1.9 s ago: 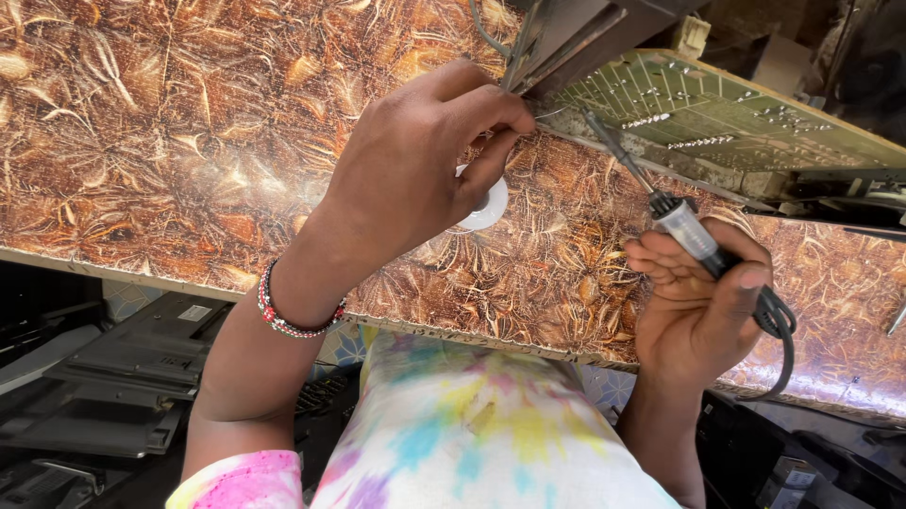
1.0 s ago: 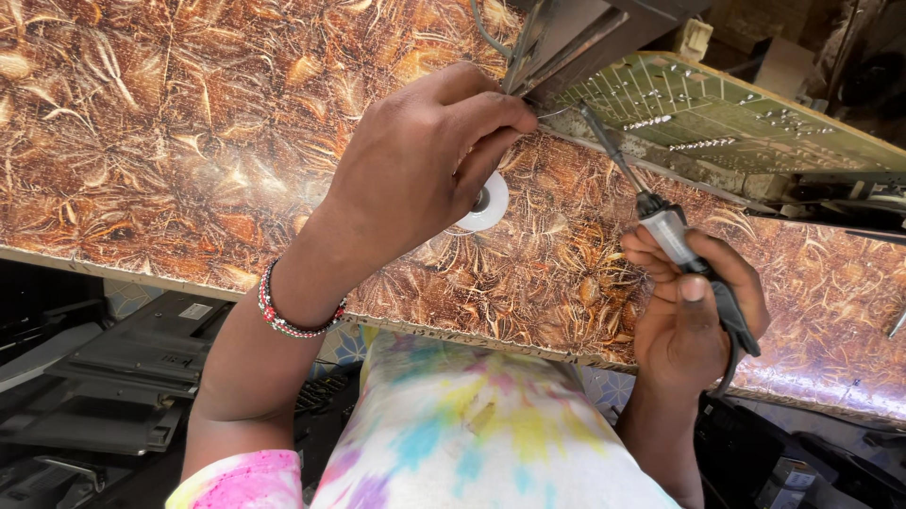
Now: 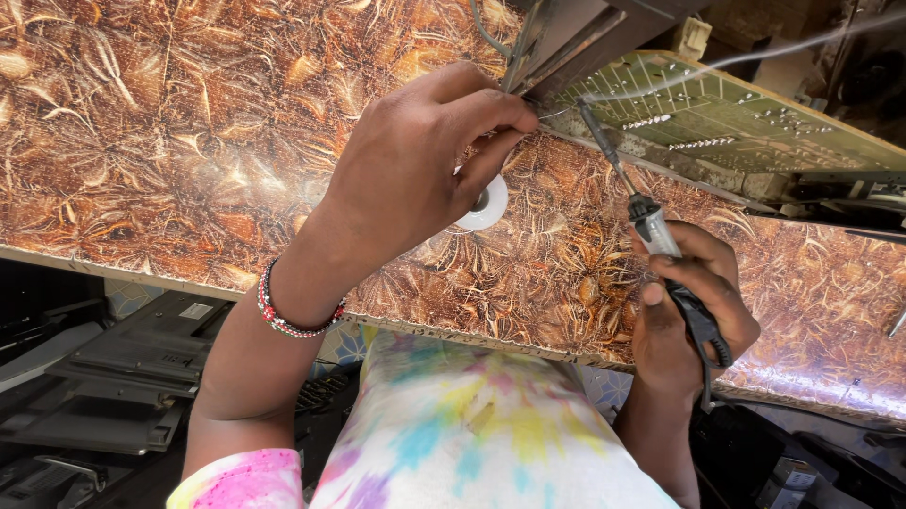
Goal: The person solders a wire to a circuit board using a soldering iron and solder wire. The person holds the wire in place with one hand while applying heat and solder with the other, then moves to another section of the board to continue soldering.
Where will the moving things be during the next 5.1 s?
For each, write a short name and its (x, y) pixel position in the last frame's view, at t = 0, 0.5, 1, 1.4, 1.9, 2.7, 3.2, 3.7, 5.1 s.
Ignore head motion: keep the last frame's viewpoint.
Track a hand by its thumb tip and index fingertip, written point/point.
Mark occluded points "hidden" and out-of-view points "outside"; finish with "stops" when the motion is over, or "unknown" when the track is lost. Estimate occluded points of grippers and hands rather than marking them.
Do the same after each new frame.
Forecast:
black and grey soldering iron: (653, 230) (671, 239) (668, 234) (662, 232) (664, 233) (675, 239) (676, 239) (671, 236) (680, 240)
thin silver solder wire: (545, 116) (547, 119) (547, 118) (548, 117) (549, 118) (556, 124) (559, 124) (560, 122) (572, 128)
left hand: (513, 129)/(525, 126) (509, 132)/(526, 132) (515, 130)/(522, 131) (518, 129)/(523, 130) (518, 130)/(526, 130) (526, 133)/(528, 141) (528, 131)/(533, 143) (533, 130)/(537, 136) (560, 140)/(551, 142)
right hand: (648, 288)/(659, 265) (676, 299)/(689, 276) (670, 294)/(682, 272) (666, 291)/(674, 268) (665, 290)/(673, 270) (684, 298)/(692, 275) (684, 298)/(695, 276) (675, 291)/(682, 271) (689, 296)/(695, 275)

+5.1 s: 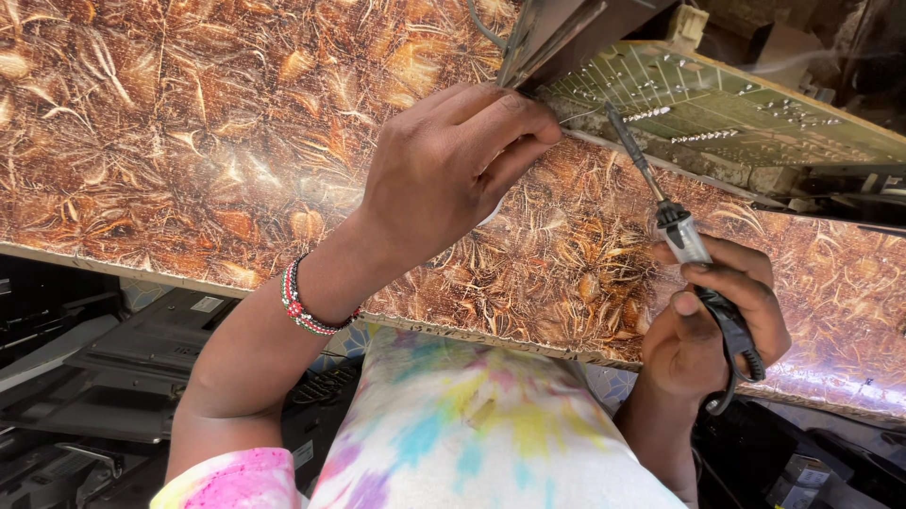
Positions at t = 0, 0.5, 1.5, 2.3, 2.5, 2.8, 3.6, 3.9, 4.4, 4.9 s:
black and grey soldering iron: (681, 236) (689, 239) (682, 235) (681, 234) (679, 234) (697, 247) (688, 239) (691, 240) (682, 236) (670, 231)
right hand: (689, 294)/(697, 272) (695, 300)/(704, 279) (687, 293)/(698, 274) (681, 293)/(688, 277) (682, 290)/(685, 276) (697, 310)/(712, 293) (685, 300)/(698, 282) (688, 302)/(702, 283) (681, 296)/(694, 278) (668, 291)/(678, 271)

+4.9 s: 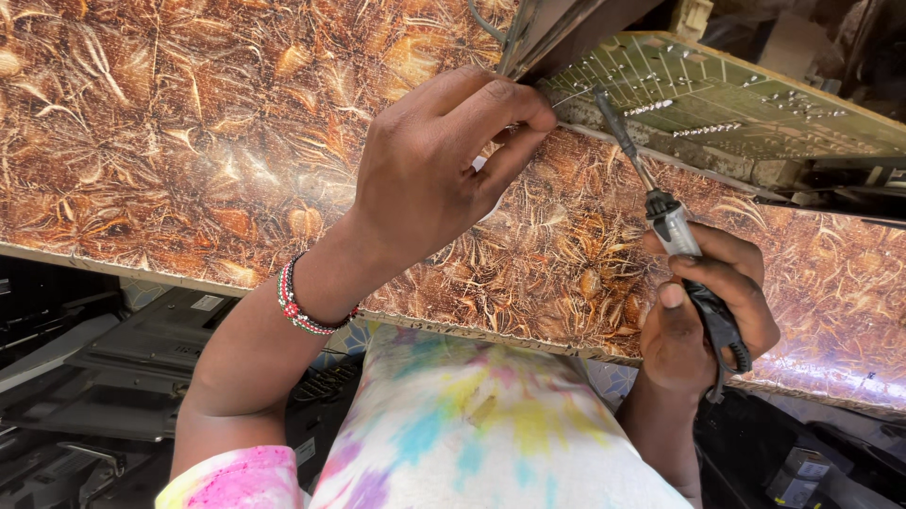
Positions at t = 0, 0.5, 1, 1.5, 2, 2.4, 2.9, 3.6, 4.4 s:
black and grey soldering iron: (671, 226) (672, 228) (659, 226) (636, 212) (642, 216) (637, 216) (638, 218) (650, 223) (648, 220)
thin silver solder wire: (559, 103) (554, 105) (518, 105) stops
left hand: (542, 118)/(536, 122) (526, 116)/(528, 134) (470, 129)/(484, 134) (460, 135)/(480, 136) (454, 140)/(476, 141) (454, 142)/(479, 143) (469, 133)/(483, 138) (457, 144)/(480, 150) (450, 150)/(479, 148)
right hand: (669, 286)/(679, 266) (676, 288)/(683, 270) (666, 287)/(672, 259) (637, 274)/(649, 245) (641, 281)/(661, 248) (637, 279)/(653, 248) (638, 282)/(657, 250) (650, 283)/(670, 256) (646, 286)/(668, 256)

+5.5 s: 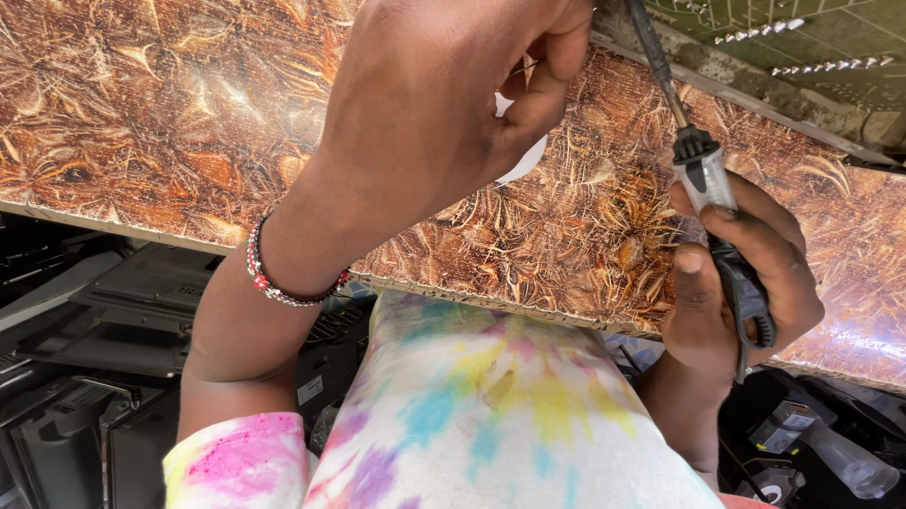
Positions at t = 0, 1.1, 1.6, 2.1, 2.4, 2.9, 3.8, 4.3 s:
black and grey soldering iron: (702, 175) (708, 177) (703, 174) (725, 198) (742, 195) (724, 195) (720, 185) (722, 182)
thin silver solder wire: (596, 10) hidden hidden (609, 26) (595, 19) (568, 37) (583, 25) (582, 21)
left hand: (497, 92)/(534, 86) (506, 103)/(544, 93) (518, 106)/(556, 82) (511, 105)/(548, 101) (529, 73)/(552, 71) (536, 70)/(540, 43) (573, 33)/(551, 25) (564, 36)/(550, 18)
right hand: (690, 251)/(714, 217) (693, 255)/(718, 217) (692, 255)/(715, 215) (732, 271)/(748, 231) (760, 269)/(775, 230) (743, 269)/(763, 224) (719, 257)/(744, 221) (709, 255)/(730, 227)

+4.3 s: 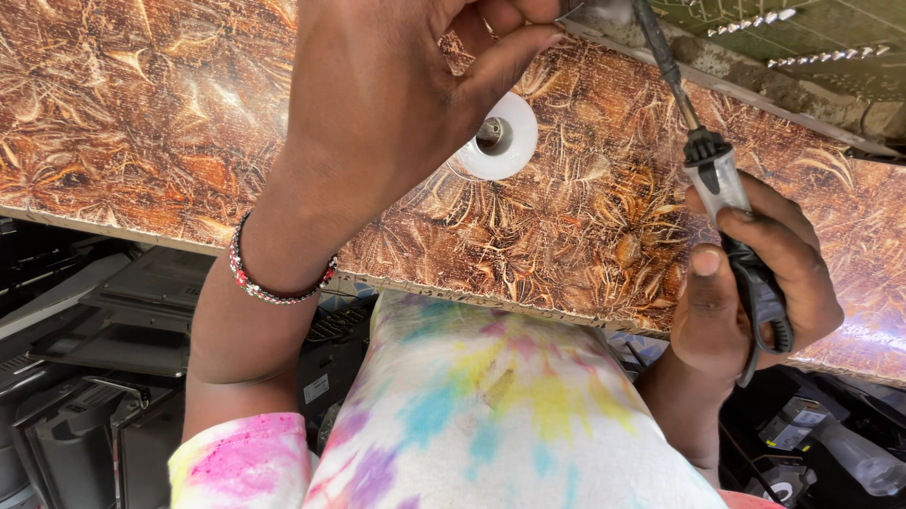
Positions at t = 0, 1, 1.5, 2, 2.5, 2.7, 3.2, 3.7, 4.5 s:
black and grey soldering iron: (715, 177) (706, 173) (703, 170) (700, 180) (695, 171) stops
thin silver solder wire: (565, 16) (563, 16) (565, 15) (560, 20) (558, 20) (559, 18) (508, 63) (504, 69) (501, 69)
left hand: (547, 31)/(531, 13) (542, 39)/(527, 16) (547, 31)/(522, 25) (523, 41)/(523, 23) (518, 43)/(517, 31) (517, 51)/(522, 28) (530, 42)/(531, 41) (532, 46)/(533, 50) (529, 47)/(534, 35)
right hand: (702, 251)/(724, 222) (698, 250)/(719, 216) (691, 245)/(714, 212) (694, 249)/(712, 215) (682, 244)/(709, 208) (691, 243)/(710, 208) (691, 244)/(711, 207) (689, 246)/(711, 206) (685, 239)/(710, 209)

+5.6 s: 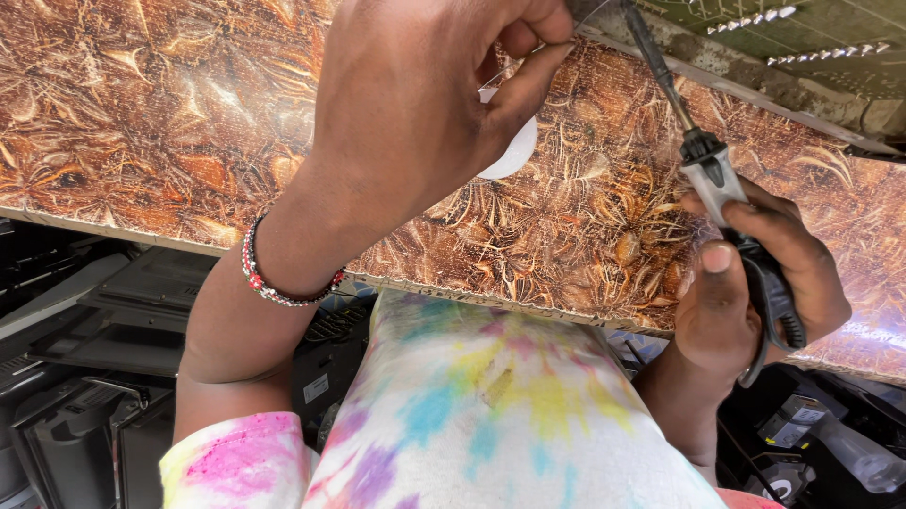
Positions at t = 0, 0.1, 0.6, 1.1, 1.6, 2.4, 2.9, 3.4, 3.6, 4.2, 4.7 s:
black and grey soldering iron: (712, 177) (711, 174) (705, 171) (704, 171) (704, 170) (704, 170) (701, 168) (737, 203) (762, 220) (750, 196) (759, 190)
thin silver solder wire: (580, 21) (582, 22) (512, 71) (513, 72) (516, 69) (570, 41) (549, 50) (559, 49) (588, 57) (618, 46) (622, 32)
left hand: (541, 51)/(534, 57) (544, 46)/(540, 57) (554, 39)/(545, 60) (557, 36)/(544, 58) (563, 42)/(553, 50) (554, 53)/(535, 51) (533, 74)/(532, 48) (556, 67)/(529, 54) (592, 75)/(555, 79) (610, 52)/(585, 55) (620, 33)/(587, 43)
right hand: (714, 239)/(733, 213) (714, 240)/(732, 209) (702, 236)/(723, 206) (691, 237)/(717, 209) (694, 238)/(714, 209) (697, 240)/(719, 207) (687, 232)/(714, 204) (738, 267)/(766, 244) (790, 283)/(803, 255) (806, 254)/(800, 222) (824, 259)/(814, 213)

